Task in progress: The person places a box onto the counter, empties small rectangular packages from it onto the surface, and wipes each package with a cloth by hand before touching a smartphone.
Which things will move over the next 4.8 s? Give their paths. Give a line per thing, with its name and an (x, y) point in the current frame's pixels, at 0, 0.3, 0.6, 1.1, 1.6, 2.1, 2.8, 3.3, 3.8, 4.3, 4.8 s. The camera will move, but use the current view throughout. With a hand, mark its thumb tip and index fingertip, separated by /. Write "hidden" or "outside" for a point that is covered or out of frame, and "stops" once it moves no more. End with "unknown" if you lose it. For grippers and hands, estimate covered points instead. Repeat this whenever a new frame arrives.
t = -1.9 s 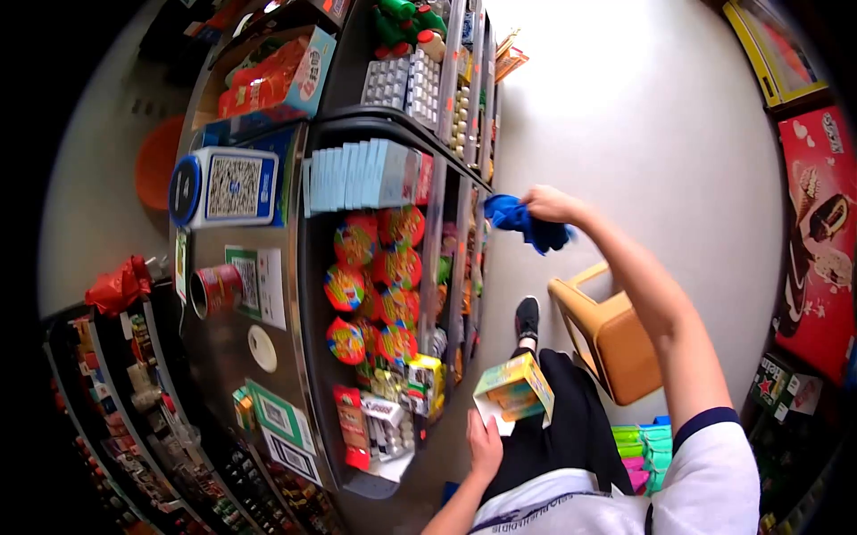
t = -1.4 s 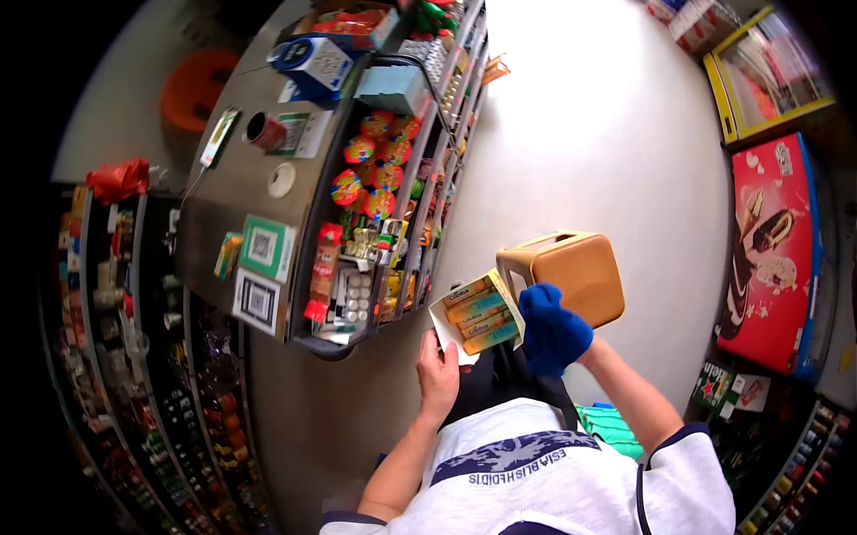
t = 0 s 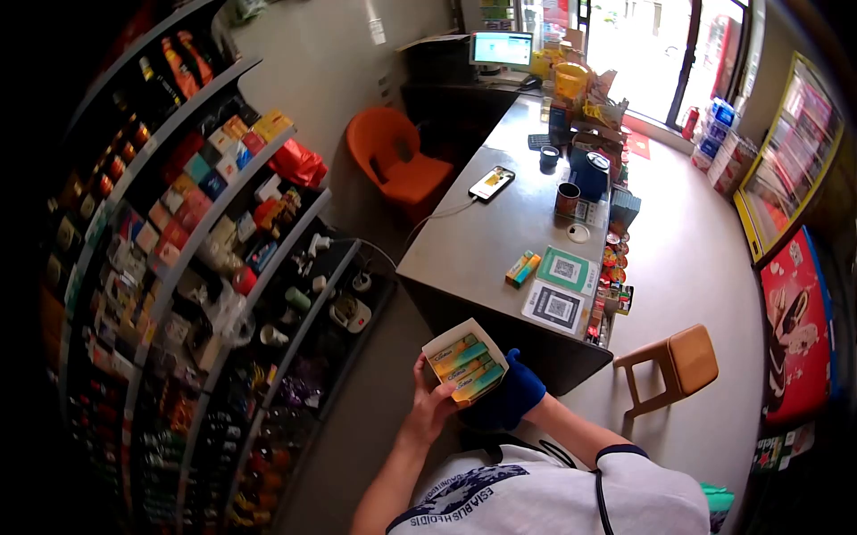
yellow-green cardboard display box: (465, 362) (441, 285) (452, 237) (502, 194) (522, 213) (523, 212) (519, 201) (530, 196) (466, 206) (461, 243) (461, 243)
blue cloth: (510, 395) (493, 365) (462, 352) (423, 338) (468, 321) (475, 300) (468, 291) (470, 287) (480, 286) (490, 278) (493, 280)
left hand: (453, 386)/(433, 352) (431, 299)/(421, 277) (453, 239)/(445, 223) (503, 221)/(502, 180) (513, 235)/(529, 239) (510, 241)/(529, 236) (517, 230)/(526, 193) (520, 222)/(537, 193) (449, 194)/(472, 206) (448, 229)/(452, 229) (515, 206)/(519, 202)
right hand: (508, 354)/(470, 360) (489, 351)/(472, 349) (497, 328)/(475, 326) (427, 327)/(430, 323) (501, 314)/(485, 301) (515, 298)/(495, 281) (500, 288)/(488, 275) (502, 285)/(489, 271) (515, 281)/(503, 272) (509, 269)/(510, 263) (530, 281)/(518, 262)

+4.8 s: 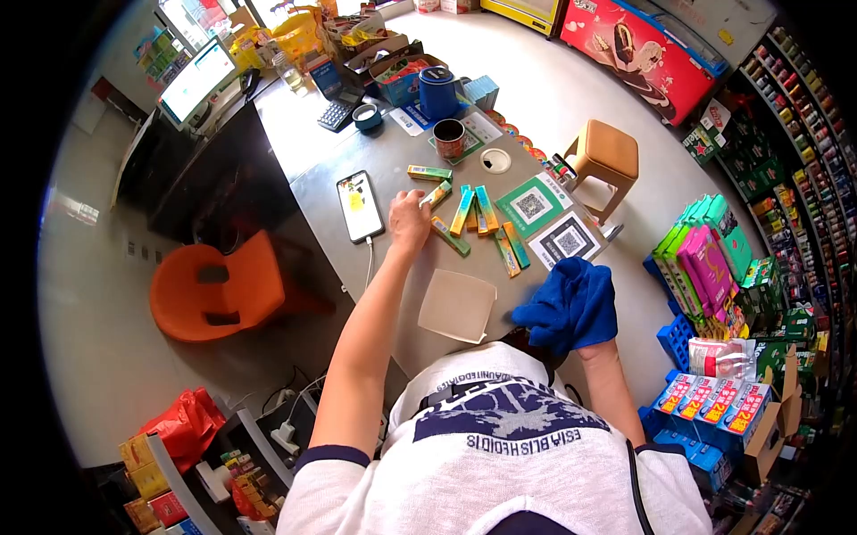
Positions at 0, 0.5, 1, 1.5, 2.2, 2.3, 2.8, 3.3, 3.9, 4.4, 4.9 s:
yellow-green cardboard display box: (457, 306) (458, 306) (467, 303) (471, 313) (477, 305) (485, 306) (543, 304) (562, 326) (505, 336) (484, 320) (503, 328)
blue cloth: (568, 306) (556, 313) (458, 293) (463, 316) (539, 328) (591, 315) (593, 334) (566, 349) (579, 333) (521, 285) (537, 348)
left hand: (424, 202)/(421, 194) (439, 295)/(431, 274) (425, 312)/(440, 278) (438, 316)/(457, 290) (445, 294)/(456, 276) (449, 291)/(461, 271) (513, 305)/(511, 245) (554, 349)/(522, 266) (461, 323)/(502, 294) (459, 323)/(491, 297) (472, 326)/(500, 291)
right hand: (599, 269)/(566, 266) (560, 285)/(543, 274) (451, 319)/(448, 307) (460, 333)/(460, 330) (561, 302)/(537, 301) (615, 296)/(595, 287) (621, 321)/(597, 305) (552, 308)/(549, 290) (583, 313)/(570, 296) (491, 333)/(476, 316) (494, 344)/(474, 329)

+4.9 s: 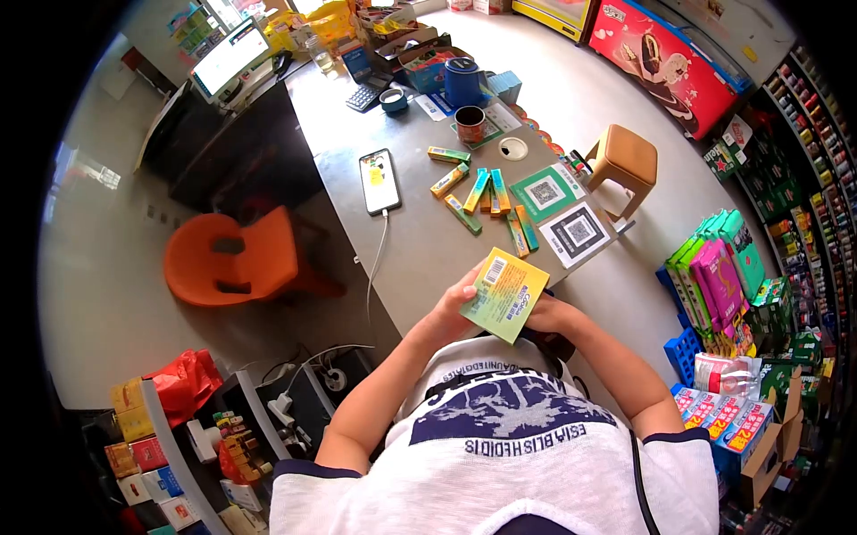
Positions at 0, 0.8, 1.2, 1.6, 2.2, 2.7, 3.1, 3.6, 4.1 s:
yellow-green cardboard display box: (505, 294) (445, 259) (440, 238) (440, 238) (459, 270) (461, 273) (459, 274) (457, 268) (475, 276)
blue cloth: (538, 321) (472, 265) (487, 244) (518, 239) (481, 262) (486, 264) (486, 266) (478, 268) (466, 264)
left hand: (474, 286)/(506, 262) (362, 183)/(368, 169) (365, 177)/(377, 160) (423, 228)/(423, 207) (412, 219)/(415, 212) (370, 171)/(378, 156) (361, 164)/(365, 153) (438, 260)/(442, 241) (443, 252)/(450, 244)
right hand: (495, 312)/(477, 297) (445, 255)/(456, 252) (482, 228)/(480, 225) (533, 208)/(522, 205) (454, 289)/(451, 271) (455, 287)/(452, 273) (454, 289)/(451, 273) (458, 300)/(449, 284) (463, 297)/(455, 297)

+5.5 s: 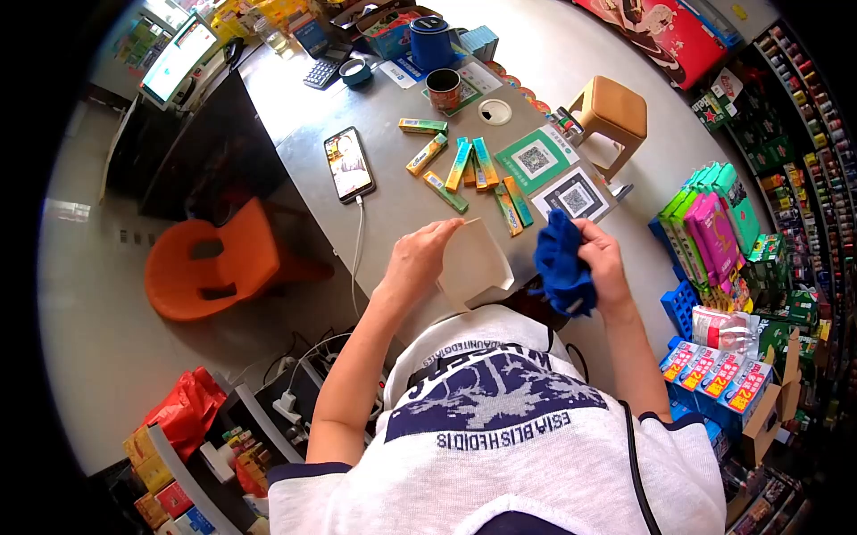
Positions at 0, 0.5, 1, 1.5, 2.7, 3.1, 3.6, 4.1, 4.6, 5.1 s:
yellow-green cardboard display box: (473, 258) (458, 283) (464, 281) (425, 267) (439, 260) (444, 264) (441, 241) (492, 262) (491, 315) (422, 301)
blue cloth: (564, 263) (499, 252) (516, 252) (502, 230) hidden (518, 305) (605, 302) (594, 296) (538, 240) (531, 212)
left hand: (441, 240)/(458, 222) (468, 244)/(475, 231) (457, 258)/(458, 238) (438, 246)/(432, 207) (470, 263)/(476, 178) (461, 259)/(480, 175) (386, 200)/(416, 148) (423, 205)/(434, 160) (456, 239)/(483, 188) (462, 245)/(461, 183)
right hand: (576, 251)/(556, 231) (498, 303)/(499, 288) (483, 301)/(454, 295) (452, 289)/(427, 266) (481, 306)/(454, 255) (480, 283)/(459, 244) (631, 280)/(602, 276) (643, 260)/(614, 248) (488, 303)/(470, 259) (478, 292)/(470, 235)

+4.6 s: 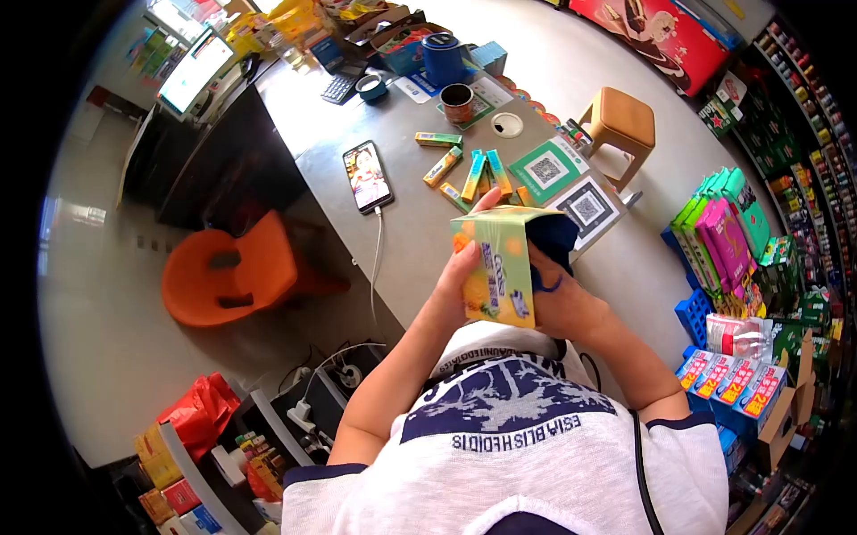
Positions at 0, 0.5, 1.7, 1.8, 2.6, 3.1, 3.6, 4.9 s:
yellow-green cardboard display box: (506, 263) (443, 259) (476, 259) (467, 260) stops
blue cloth: (550, 242) (542, 215) (594, 244) (594, 251) (580, 257) (513, 235) (523, 244) (520, 239)
green-yellow candy stick pack: (474, 177) (474, 177) (474, 177) (474, 177) (478, 192) (499, 256) (499, 264) (498, 268)
left hand: (473, 239)/(498, 194) (478, 246)/(477, 190) (434, 244)/(444, 239) (438, 243)/(434, 237) (473, 215)/(485, 217) (508, 299)/(510, 272) (496, 298)/(515, 288) (473, 297)/(486, 276)
right hand: (504, 303)/(486, 260) (494, 295)/(486, 238) (649, 233)/(615, 212) (662, 240)/(625, 209) (614, 293)/(594, 217) (510, 247)/(503, 237) (508, 276)/(499, 251) (518, 225)/(501, 207)

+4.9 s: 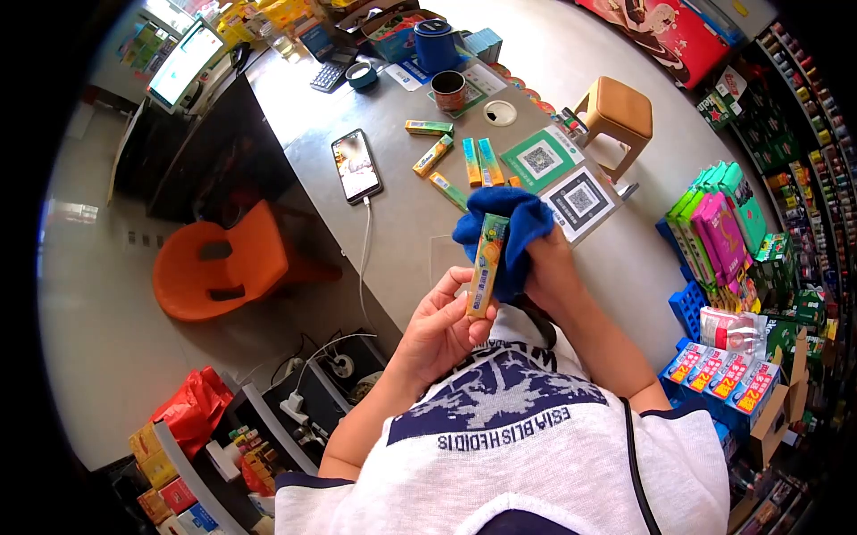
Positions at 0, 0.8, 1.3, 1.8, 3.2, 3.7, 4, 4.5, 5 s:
blue cloth: (510, 234) (491, 252) (504, 251) (508, 266) (500, 283) (483, 297) (491, 305) (643, 288) (536, 276)
green-yellow candy stick pack: (486, 265) (476, 255) (485, 279) (487, 286) (451, 301) (450, 315) (445, 309) (449, 256) hidden
left hand: (460, 295)/(474, 272) (464, 290)/(466, 282) (497, 310)/(482, 288) (482, 307)/(477, 285) (443, 300)/(432, 258) (470, 320)/(468, 293) (461, 325)/(438, 291) (459, 272)/(449, 236) (468, 271)/(473, 259)
right hand: (508, 220)/(490, 200) (480, 260)/(476, 234) (507, 242)/(493, 225) (501, 250)/(492, 235) (498, 277)/(488, 265) (470, 311)/(465, 300) (490, 315)/(469, 304) (705, 260)/(683, 257) (543, 253)/(529, 246)

